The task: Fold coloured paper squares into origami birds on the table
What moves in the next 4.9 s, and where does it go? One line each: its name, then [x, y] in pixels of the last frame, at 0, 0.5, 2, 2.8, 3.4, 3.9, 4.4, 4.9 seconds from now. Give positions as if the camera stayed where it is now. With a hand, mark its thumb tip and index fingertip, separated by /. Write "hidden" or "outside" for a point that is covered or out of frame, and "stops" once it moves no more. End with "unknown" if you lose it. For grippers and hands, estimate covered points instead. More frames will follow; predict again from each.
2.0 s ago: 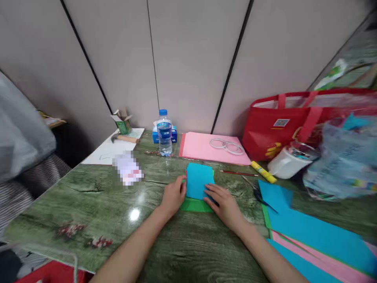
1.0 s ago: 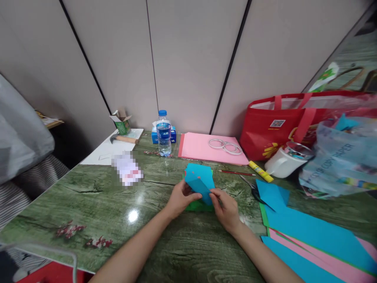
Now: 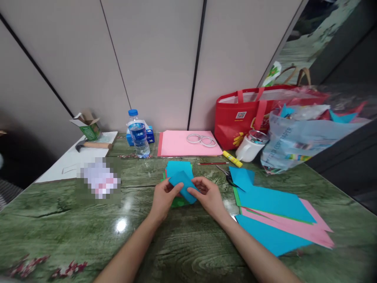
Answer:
left hand: [185, 184]/[182, 185] [183, 183]/[181, 183] [180, 181]/[179, 175] stops

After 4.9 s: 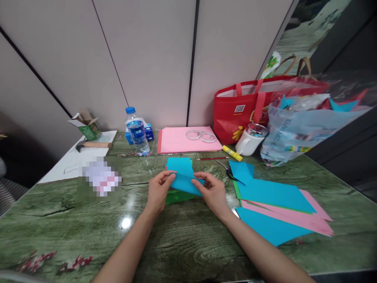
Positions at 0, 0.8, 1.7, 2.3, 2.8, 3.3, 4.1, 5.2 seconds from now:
left hand: [177, 175]/[176, 174] [181, 185]/[184, 181] [181, 185]/[182, 178] [180, 184]/[182, 180] [180, 183]/[181, 180] [180, 181]/[182, 177] [176, 178]/[177, 174] [178, 179]/[179, 175]
right hand: [193, 180]/[194, 177] [190, 184]/[188, 182] [191, 183]/[189, 182] [192, 181]/[193, 180] [194, 180]/[194, 179] [185, 189]/[189, 177] [189, 184]/[191, 181] [186, 189]/[190, 185]

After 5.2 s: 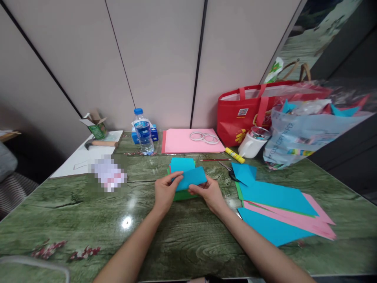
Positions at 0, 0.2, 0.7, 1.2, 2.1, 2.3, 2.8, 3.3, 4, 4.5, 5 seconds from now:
folded blue paper square: [190, 178] [191, 178] [190, 175] [189, 181] [191, 164] [188, 165] [158, 157] [151, 167] [153, 170] stops
left hand: [182, 177]/[183, 173] [182, 177]/[182, 173] [188, 181]/[185, 177] [187, 179]/[186, 178] [180, 173]/[179, 179] [178, 170]/[176, 175] [148, 164]/[145, 165] [153, 178]/[156, 174] [179, 189]/[176, 182] [178, 188]/[178, 188] [177, 182]/[180, 183]
right hand: [190, 187]/[194, 183] [187, 189]/[189, 187] [197, 177]/[196, 181] [191, 184]/[195, 191] [196, 177]/[202, 185] [199, 173]/[201, 182] [190, 186]/[187, 172] [197, 176]/[193, 177] [196, 178]/[193, 179] [194, 177]/[190, 175] [187, 177]/[185, 173]

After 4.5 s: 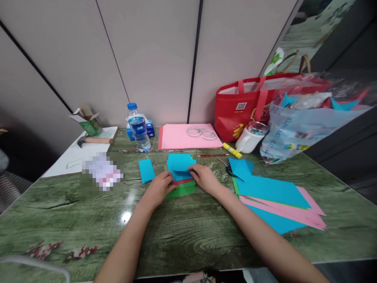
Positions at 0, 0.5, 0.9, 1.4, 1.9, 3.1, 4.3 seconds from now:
red paper square: hidden [180, 179] [177, 178] [175, 174] [173, 166] [150, 174] [141, 177]
left hand: [175, 185]/[175, 186] [174, 180]/[177, 180] [172, 176]/[176, 174] [171, 175]/[174, 179] [158, 166]/[157, 167] [147, 173]/[155, 168] [168, 177]/[168, 158]
right hand: [191, 173]/[187, 172] [184, 174]/[182, 169] [183, 174]/[181, 162] [184, 176]/[182, 167] [190, 170]/[185, 166] [179, 183]/[180, 165] [180, 182]/[183, 161]

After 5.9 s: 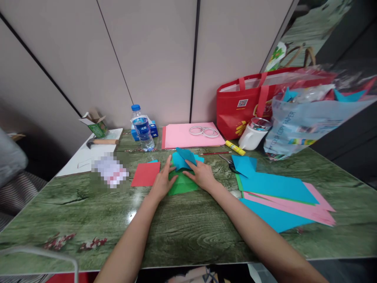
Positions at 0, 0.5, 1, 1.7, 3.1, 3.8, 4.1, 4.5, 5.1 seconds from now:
green paper square: [182, 176] [182, 165] [182, 162] [180, 161] [151, 147] [152, 144] [156, 144] [157, 141] [178, 153]
red paper square: hidden hidden hidden hidden [176, 169] [174, 165] [173, 165] [175, 165] [189, 164]
bunch of blue paper squares: [187, 160] [193, 152] [196, 149] [201, 147] [186, 164] [188, 163] [186, 163] [178, 174] [178, 174]
left hand: [177, 176]/[170, 156] [171, 174]/[176, 157] [171, 173]/[177, 163] [175, 174]/[179, 174] [150, 164]/[153, 155] [151, 164]/[155, 155] [152, 164]/[158, 154] [151, 163]/[157, 153] [168, 162]/[177, 157]
right hand: [185, 172]/[185, 161] [194, 162]/[193, 160] [198, 160]/[198, 161] [202, 157]/[203, 160] [196, 176]/[190, 181] [175, 177]/[175, 174] [175, 172]/[174, 174] [186, 148]/[185, 155] [188, 174]/[184, 174]

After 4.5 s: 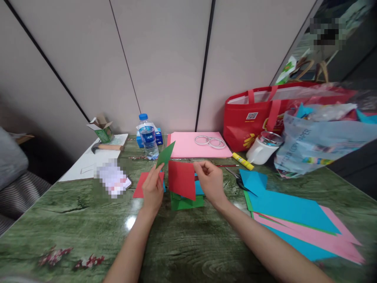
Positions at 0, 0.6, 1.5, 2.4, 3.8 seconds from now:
red paper square: [144, 185] [144, 185] [153, 186] [157, 194] [192, 174]
green paper square: [166, 155] [187, 167] [182, 174] stops
red paper square: [182, 180] [196, 178] [189, 185] [189, 185] hidden
left hand: [157, 175]/[164, 165] [173, 174]/[184, 168] [158, 200]/[156, 177] [155, 189]/[154, 186] [172, 195]/[166, 183]
right hand: [195, 163]/[193, 169] [194, 188]/[190, 188] [187, 195]/[187, 177] [183, 203]/[183, 180] [204, 201]/[198, 195]

